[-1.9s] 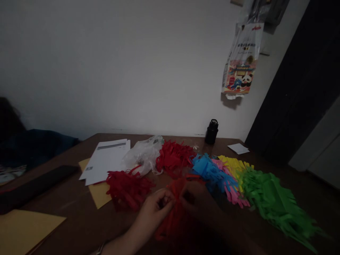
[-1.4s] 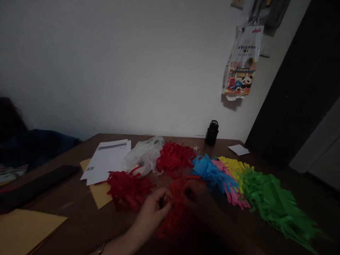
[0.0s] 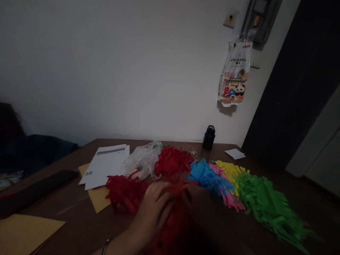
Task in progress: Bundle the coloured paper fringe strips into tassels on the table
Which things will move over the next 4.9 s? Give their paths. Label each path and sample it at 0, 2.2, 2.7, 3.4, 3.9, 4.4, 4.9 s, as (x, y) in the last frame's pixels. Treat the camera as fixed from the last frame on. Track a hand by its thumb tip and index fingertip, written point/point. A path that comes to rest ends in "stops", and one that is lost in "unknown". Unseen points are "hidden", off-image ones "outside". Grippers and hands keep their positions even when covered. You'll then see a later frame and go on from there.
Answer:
stack of orange paper fringe: (174, 212) hidden (187, 166) stops
orange paper fringe strip: hidden (220, 173) (178, 197) (139, 234) outside outside outside
right hand: (184, 191)/(181, 197) (235, 161)/(230, 160) (189, 188)/(184, 179) (172, 235)/(156, 228) outside outside outside

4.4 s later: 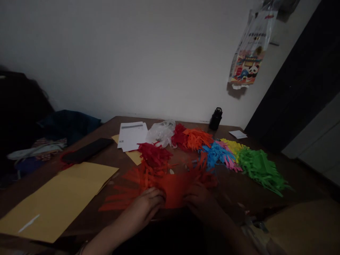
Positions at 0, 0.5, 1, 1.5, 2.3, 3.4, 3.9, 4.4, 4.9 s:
left hand: (161, 203)/(165, 210) (154, 207)/(163, 205) (154, 201)/(156, 209) (161, 209)/(171, 195) (163, 180)/(164, 181) (159, 187)/(160, 192) (160, 186)/(159, 191) (166, 189)/(166, 191) (166, 196)/(163, 198)
right hand: (185, 203)/(181, 205) (177, 206)/(175, 203) (173, 209)/(172, 203) (175, 197)/(168, 198) (186, 182)/(184, 179) (184, 186)/(182, 187) (172, 193)/(175, 193) (171, 189)/(173, 192) (177, 198)/(178, 197)

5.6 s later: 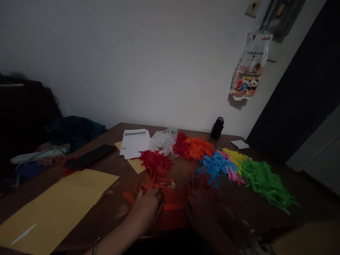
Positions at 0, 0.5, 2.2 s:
right hand: (188, 203)/(188, 205) (172, 204)/(175, 209) (180, 206)/(180, 208)

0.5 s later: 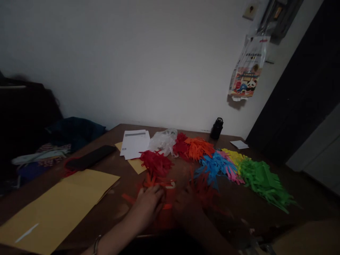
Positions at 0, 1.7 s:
right hand: (172, 204)/(175, 209) (180, 205)/(179, 207)

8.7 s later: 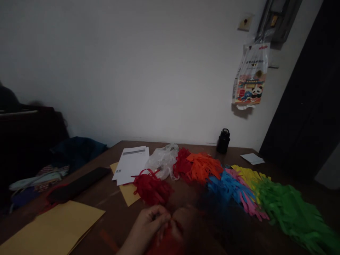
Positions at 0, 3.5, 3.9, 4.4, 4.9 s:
orange paper fringe strip: (167, 234) (150, 185) stops
orange paper fringe strip: hidden (166, 253) outside outside outside
left hand: (173, 211)/(166, 225) (153, 239)/(154, 241) outside (148, 254)/outside outside/(160, 252)
right hand: (169, 220)/(172, 226) outside outside (197, 252)/(192, 252) unknown

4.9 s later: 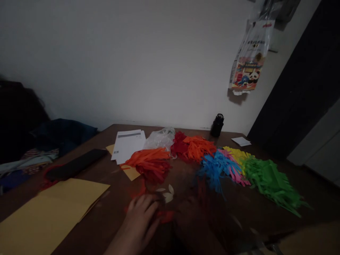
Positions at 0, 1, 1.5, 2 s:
left hand: (158, 215)/(163, 211) (156, 215)/(158, 222) (157, 212)/(161, 216) (160, 214)/(160, 225)

